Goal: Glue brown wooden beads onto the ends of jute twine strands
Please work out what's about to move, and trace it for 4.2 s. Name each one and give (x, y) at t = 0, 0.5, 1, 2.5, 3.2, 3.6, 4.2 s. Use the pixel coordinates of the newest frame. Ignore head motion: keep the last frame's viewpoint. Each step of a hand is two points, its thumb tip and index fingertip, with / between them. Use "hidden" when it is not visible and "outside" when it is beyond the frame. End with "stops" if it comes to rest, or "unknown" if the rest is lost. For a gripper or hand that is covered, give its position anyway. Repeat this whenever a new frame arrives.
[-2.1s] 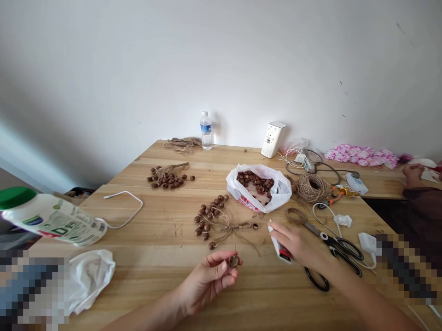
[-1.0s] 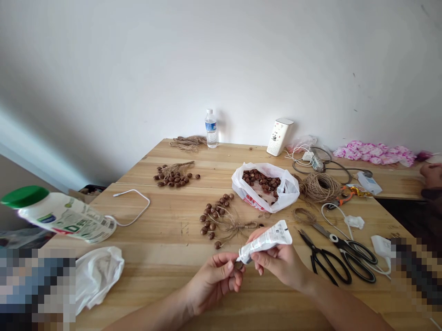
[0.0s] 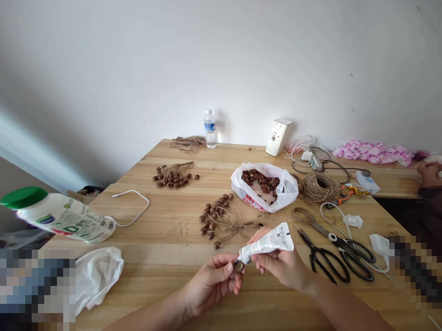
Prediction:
right hand: (253, 256)/(252, 246) (253, 260)/(254, 250) (253, 260)/(254, 253) (255, 259)/(259, 256) (256, 261)/(258, 260) stops

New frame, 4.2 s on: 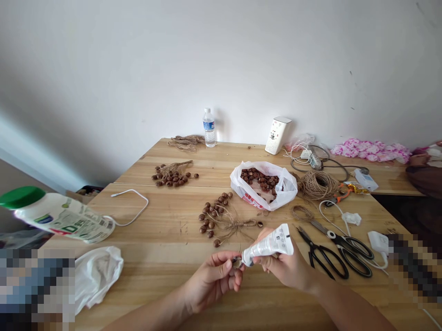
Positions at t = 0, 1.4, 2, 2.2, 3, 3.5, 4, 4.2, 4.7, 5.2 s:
white glue tube: (268, 245) (266, 247) (266, 246) (266, 246) (268, 246) (271, 247) (329, 246) (293, 254) (304, 253) (303, 248)
brown wooden bead half: (236, 263) (238, 269) (238, 269) (238, 270) (239, 270) (237, 269) (241, 275) (251, 301) (250, 291) (248, 282)
left hand: (233, 263)/(240, 257) (234, 268)/(238, 266) (234, 267)/(239, 264) (234, 267)/(239, 265) (234, 268)/(239, 264) (233, 269)/(238, 262) (237, 281)/(243, 269) (249, 303)/(252, 292) (247, 293)/(250, 282) (246, 284)/(249, 276)
right hand: (254, 260)/(256, 258) (250, 264)/(254, 257) (251, 261)/(254, 252) (251, 263)/(255, 257) (252, 261)/(257, 257) (254, 262)/(259, 257) (297, 238)/(293, 224) (291, 246)/(278, 242) (296, 241)/(287, 247) (250, 240)/(249, 246)

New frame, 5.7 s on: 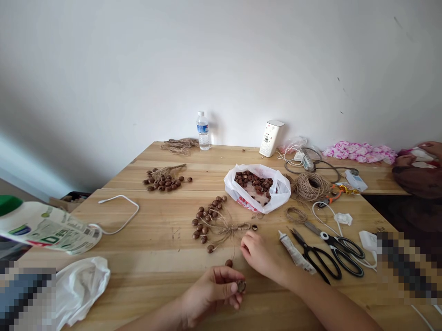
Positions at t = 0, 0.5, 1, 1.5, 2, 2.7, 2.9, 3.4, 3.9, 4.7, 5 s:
brown wooden bead half: (241, 287) (237, 272) (235, 265) stops
brown wooden bead half: (254, 227) (254, 227) (254, 227) (254, 227) (254, 227) (254, 227) (254, 227) (254, 227) (254, 227) (246, 244) (238, 256)
jute twine strand: (242, 243) (236, 249) (236, 249) (234, 251) (234, 251) (234, 252) (234, 252) (235, 251) stops
left hand: (239, 287)/(243, 280) (235, 270)/(242, 267) (233, 264)/(237, 263) stops
right hand: (245, 246)/(244, 251) (238, 248)/(236, 246) (237, 252)/(234, 242) (235, 256)/(230, 247) (235, 256)/(230, 246) (236, 256)/(229, 250) (236, 256)/(229, 251) (236, 256)/(229, 250) (259, 228)/(255, 222) (249, 243)/(246, 243) (242, 254)/(237, 256)

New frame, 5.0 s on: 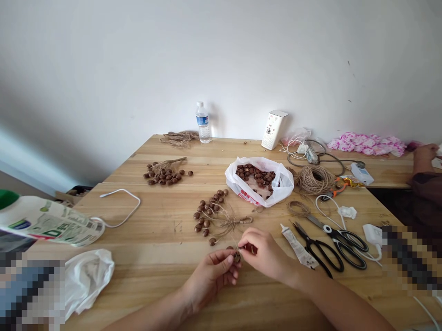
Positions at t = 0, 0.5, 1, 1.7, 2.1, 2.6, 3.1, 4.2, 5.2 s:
brown wooden bead half: (240, 249) (237, 255) (237, 259) (236, 260) hidden hidden hidden (235, 257) (235, 256)
right hand: (244, 248)/(239, 250) (239, 255)/(235, 255) (240, 261)/(234, 260) (238, 263)/(238, 269) (239, 262)/(243, 271) (239, 263)/(244, 274) (239, 266)/(244, 277) (237, 263)/(242, 268) (242, 257)/(243, 256)

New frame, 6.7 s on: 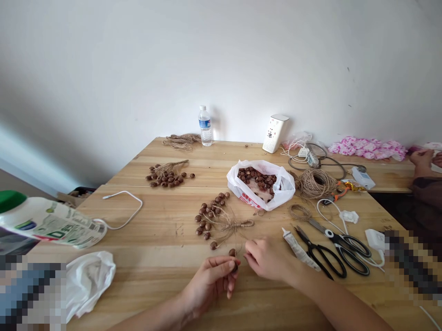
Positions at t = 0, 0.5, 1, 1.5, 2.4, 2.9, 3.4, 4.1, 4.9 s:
brown wooden bead half: (235, 267) (236, 267) (237, 267) (235, 267) (233, 258) (232, 260) stops
jute twine strand: (243, 249) (243, 246) (243, 245) (243, 239) (231, 242) (233, 243) stops
right hand: (249, 253)/(251, 254) (247, 247)/(251, 250) (247, 241)/(250, 247) (250, 261)/(239, 260) (234, 252)/(232, 247) (238, 253)/(234, 246) (247, 250)/(238, 238) (243, 250)/(238, 239) (242, 241)/(239, 239)

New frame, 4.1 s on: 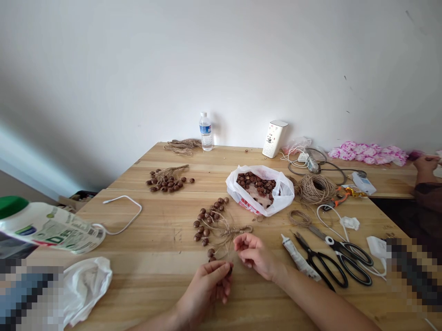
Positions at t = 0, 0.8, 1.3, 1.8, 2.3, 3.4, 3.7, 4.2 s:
right hand: (241, 257)/(236, 245) (240, 248)/(237, 246) (239, 255)/(236, 247) (240, 245)/(237, 244) (250, 247)/(244, 236) (268, 250)/(266, 230) (258, 247)/(253, 237) (255, 248)/(249, 239)

